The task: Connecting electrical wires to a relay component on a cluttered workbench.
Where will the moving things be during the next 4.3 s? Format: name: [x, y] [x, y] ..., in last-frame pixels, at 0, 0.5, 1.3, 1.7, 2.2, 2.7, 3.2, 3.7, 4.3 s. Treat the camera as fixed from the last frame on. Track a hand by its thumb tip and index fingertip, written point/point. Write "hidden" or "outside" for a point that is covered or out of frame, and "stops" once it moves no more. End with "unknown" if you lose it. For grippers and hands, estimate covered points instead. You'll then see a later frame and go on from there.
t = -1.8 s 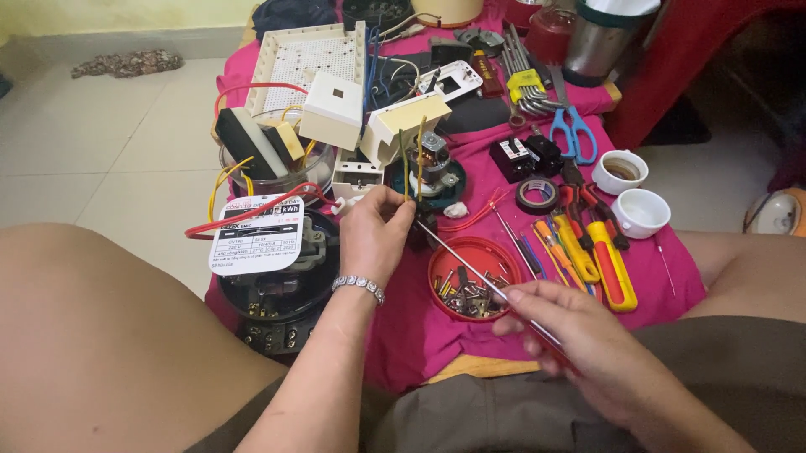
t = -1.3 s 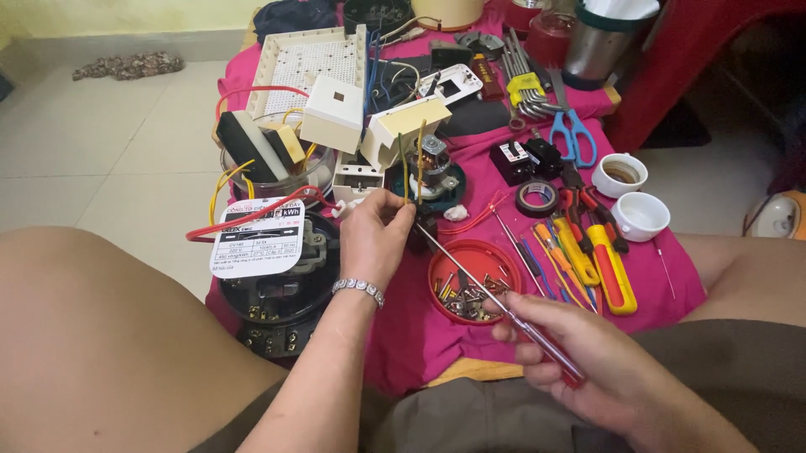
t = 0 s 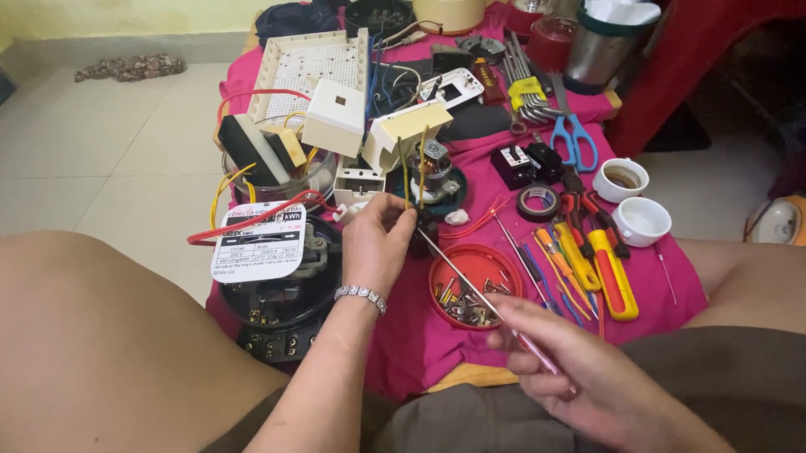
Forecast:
black relay with yellow wires: [422, 234] [421, 234] [421, 236] [425, 238] [422, 239] [424, 237] [425, 237] [440, 214] [474, 239]
long red-handled screwdriver: [501, 317] [498, 311] [499, 313] [498, 319] [494, 326] [488, 315] [492, 320] [537, 273] [530, 250]
left hand: [408, 216]/[408, 215] [408, 214]/[410, 208] [409, 215]/[411, 208] [413, 217]/[413, 211] [410, 220]/[407, 212] [412, 218]/[409, 215] [414, 221]/[409, 218] [402, 207]/[416, 208] [440, 240]/[439, 235]
right hand: [515, 312]/[485, 301] [501, 324]/[482, 296] [502, 328]/[485, 293] [510, 318]/[477, 304] [485, 339]/[475, 294] [490, 320]/[472, 346] [495, 316]/[478, 337] [517, 269]/[495, 261] [502, 240]/[501, 231]

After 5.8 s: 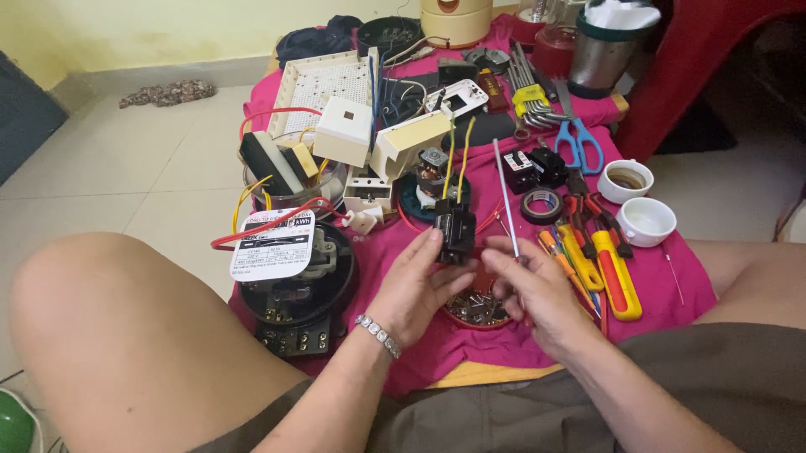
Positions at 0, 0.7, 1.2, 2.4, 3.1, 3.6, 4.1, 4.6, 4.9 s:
black relay with yellow wires: [455, 232] [434, 237] [424, 235] [432, 236] stops
long red-handled screwdriver: [515, 249] [519, 248] [498, 247] [502, 312] [495, 313] [499, 320] [505, 312] [500, 318] [501, 319]
left hand: [437, 234]/[444, 227] [412, 229]/[413, 243] [395, 228]/[406, 242] [405, 230]/[416, 225] stops
right hand: [487, 253]/[490, 242] [492, 252]/[490, 241] [488, 255]/[479, 248] [507, 311]/[485, 304] [493, 324]/[478, 304] [491, 330]/[480, 304] [496, 334]/[487, 298] [505, 313]/[488, 330] [481, 325]/[481, 323]

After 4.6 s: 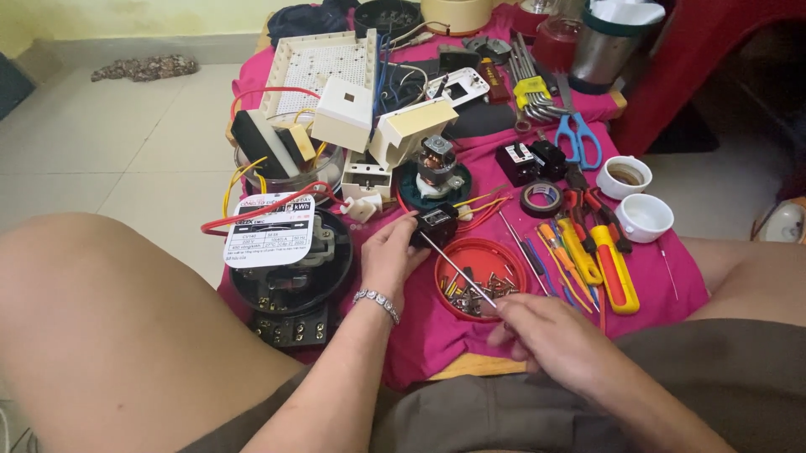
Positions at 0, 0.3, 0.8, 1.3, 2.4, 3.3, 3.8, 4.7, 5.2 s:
black relay with yellow wires: [435, 228] [435, 227] [434, 226] [435, 227] [448, 220] [437, 210] [436, 214] [435, 213] [453, 210]
long red-handled screwdriver: [501, 312] [503, 313] [503, 299] [505, 297] [515, 297] [543, 287] [526, 261] [507, 234] [507, 234]
short blue wire: [568, 277] [568, 277] hidden hidden hidden hidden hidden hidden [548, 267]
left hand: [409, 222]/[419, 214] [408, 224]/[418, 216] [417, 222]/[414, 213] [418, 223]/[415, 215] [438, 227]/[430, 211] [420, 215]/[417, 209] [415, 210]/[421, 226] [410, 214]/[426, 220] [436, 214]/[436, 208]
right hand: [507, 308]/[488, 324] [483, 319]/[481, 317] [497, 311]/[488, 298] [502, 305]/[491, 293] [506, 291]/[494, 298] [530, 261]/[532, 250] [524, 249]/[513, 236] [550, 278]/[563, 280] [539, 231]/[534, 225]

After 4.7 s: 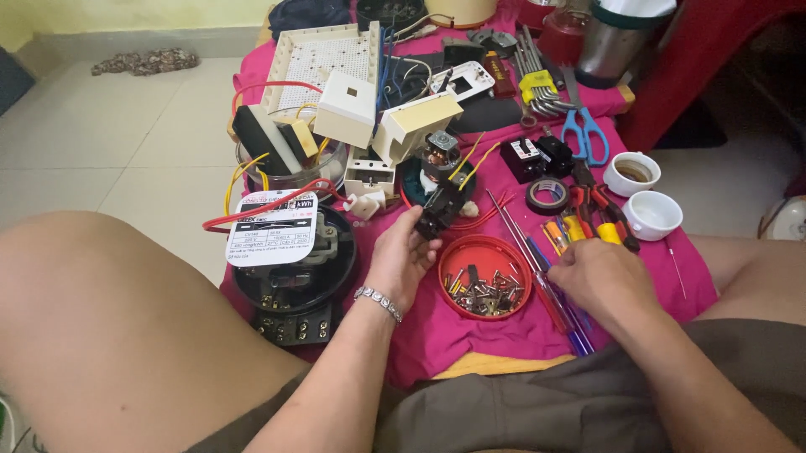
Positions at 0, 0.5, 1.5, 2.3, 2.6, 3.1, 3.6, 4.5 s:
black relay with yellow wires: [440, 209] [458, 206] [435, 197] [425, 210] [426, 209] [427, 205] [427, 206] [434, 201]
short blue wire: hidden [554, 263] [505, 265] [487, 281] [483, 276] [477, 273] [474, 274] [464, 278]
left hand: [414, 210]/[430, 216] [441, 211]/[440, 204] [429, 213]/[432, 195] [411, 212]/[420, 208] [412, 208]/[420, 208] [412, 202]/[421, 206] [414, 204]/[417, 196] [426, 200]/[423, 195]
right hand: [556, 275]/[569, 276] [546, 227]/[541, 221] [510, 267]/[500, 263] [487, 279]/[483, 275] [485, 275]/[479, 272] [479, 272]/[474, 269] [476, 271]/[472, 268] [463, 276]/[462, 272]

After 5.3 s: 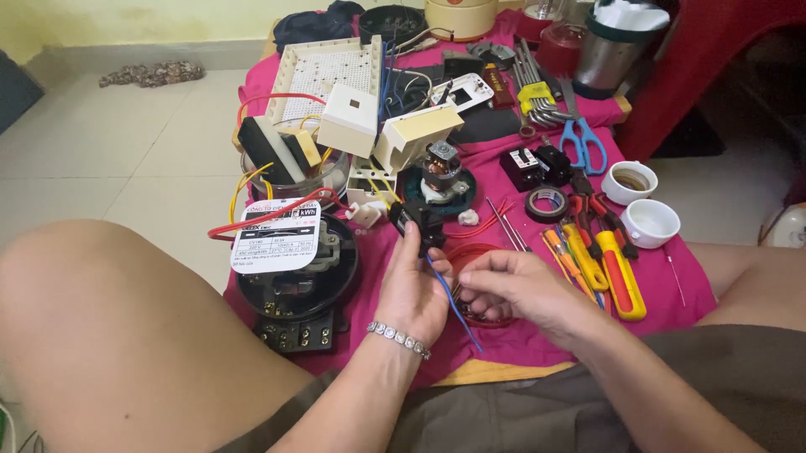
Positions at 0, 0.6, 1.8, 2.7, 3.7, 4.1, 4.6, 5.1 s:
black relay with yellow wires: [417, 225] [424, 219] [483, 248] [485, 241] [463, 237] [454, 233] stops
long red-handled screwdriver: [511, 237] [511, 237] [511, 237] [511, 237] [511, 237] [511, 237] [536, 279] [518, 247]
short blue wire: [452, 302] [457, 311] hidden [454, 248] hidden hidden hidden hidden
left hand: [411, 219]/[414, 224] [429, 218]/[416, 206] [459, 269]/[456, 243] [446, 260]/[454, 249] [429, 248]/[438, 233] [419, 243]/[432, 229] stops
right hand: [463, 279]/[463, 278] [485, 263]/[481, 265] [496, 233]/[508, 244] [498, 223]/[515, 236] [487, 219]/[499, 233] [535, 278]/[537, 273] [534, 290]/[541, 281] [514, 271]/[518, 264]

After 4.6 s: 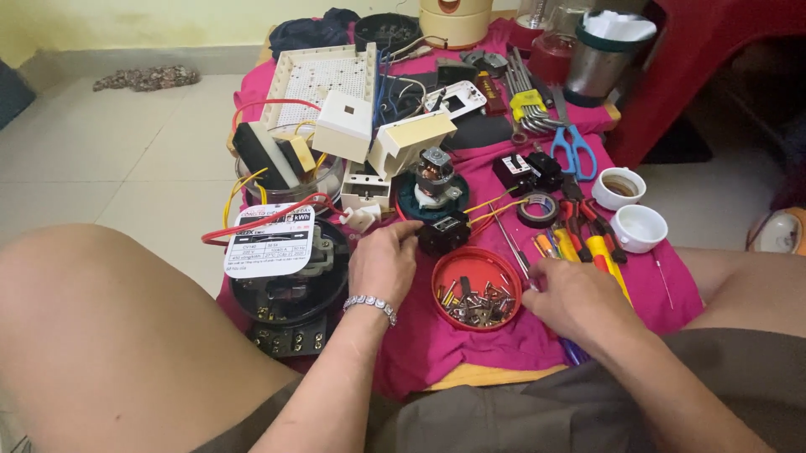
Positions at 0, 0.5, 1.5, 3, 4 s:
long red-handled screwdriver: [528, 279] [510, 249] [524, 289] [527, 308] [536, 319]
round red dish of screws: [476, 288] [474, 287] [475, 326] stops
left hand: [409, 243]/[421, 228] [411, 243]/[421, 230] [421, 256]/[429, 240] stops
right hand: [526, 291]/[533, 282] [506, 272]/[510, 266] [519, 294]/[526, 289] [538, 330]/[525, 306] [545, 345]/[538, 321]

